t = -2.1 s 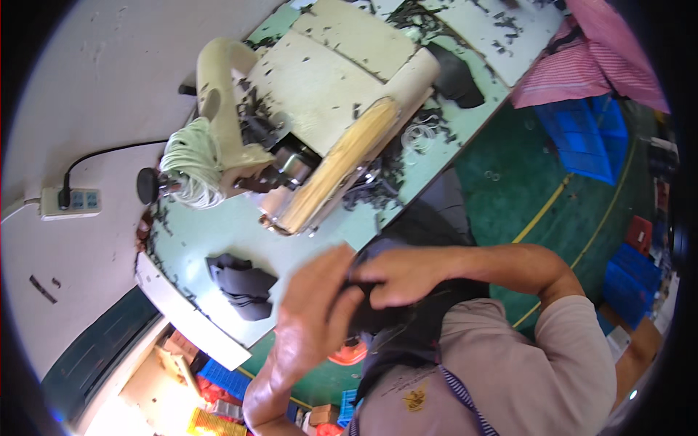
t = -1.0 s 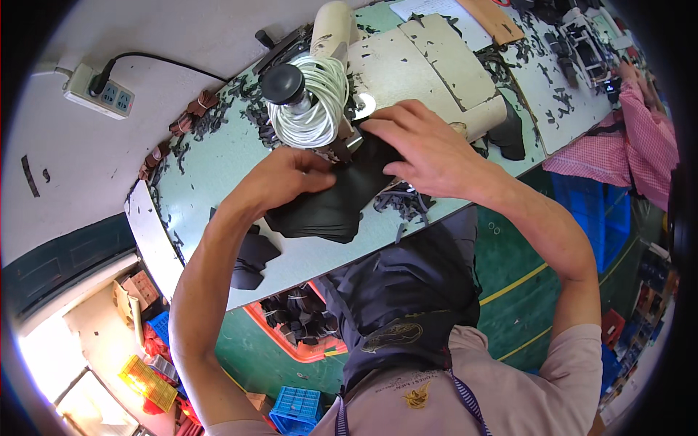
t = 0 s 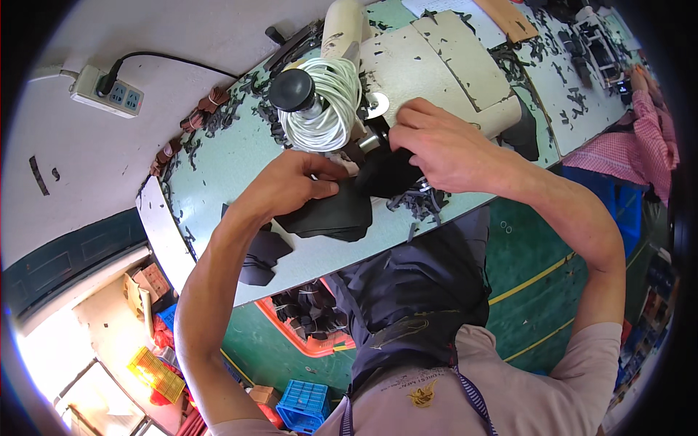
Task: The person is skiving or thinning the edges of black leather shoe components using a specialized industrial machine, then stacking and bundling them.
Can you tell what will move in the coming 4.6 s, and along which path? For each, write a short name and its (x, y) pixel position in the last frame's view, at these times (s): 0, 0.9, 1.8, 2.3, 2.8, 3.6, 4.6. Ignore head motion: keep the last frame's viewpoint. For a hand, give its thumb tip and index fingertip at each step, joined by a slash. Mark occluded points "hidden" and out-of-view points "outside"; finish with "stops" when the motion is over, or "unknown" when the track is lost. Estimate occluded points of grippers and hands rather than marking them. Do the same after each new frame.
stack of black leather pieces: (340, 202) (332, 205) (361, 194) (378, 182) (454, 96) stops
stack of black leather pieces: (265, 254) (265, 254) (265, 254) (265, 254) (265, 254) (253, 247) (279, 263)
left hand: (342, 186)/(341, 177) (337, 178)/(331, 171) (335, 176)/(330, 170) (342, 165)/(334, 162) (237, 277)/(235, 279) (258, 255)/(251, 256) (282, 267)/(264, 256)
right hand: (416, 161)/(403, 149) (440, 165)/(419, 154) (431, 163)/(403, 148) (420, 165)/(391, 150) (480, 82)/(477, 52) (272, 238)/(268, 214) (291, 257)/(285, 239)

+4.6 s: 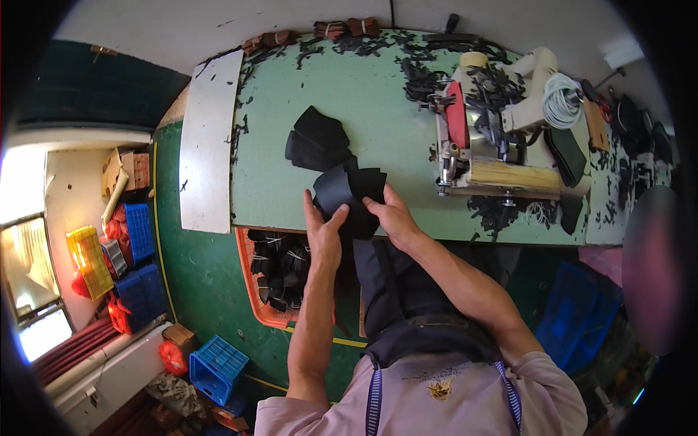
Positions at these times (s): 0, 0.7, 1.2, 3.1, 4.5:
stack of black leather pieces: (349, 198) (377, 199) (395, 175) (491, 184) (500, 186)
left hand: (347, 205)/(323, 186) (364, 213)/(364, 176) (377, 175)/(380, 162) (474, 158)/(465, 147) (474, 154)/(467, 145)
right hand: (361, 200)/(358, 182) (373, 188)/(377, 170) (400, 197)/(396, 176) (503, 199)/(498, 180) (510, 202)/(508, 182)

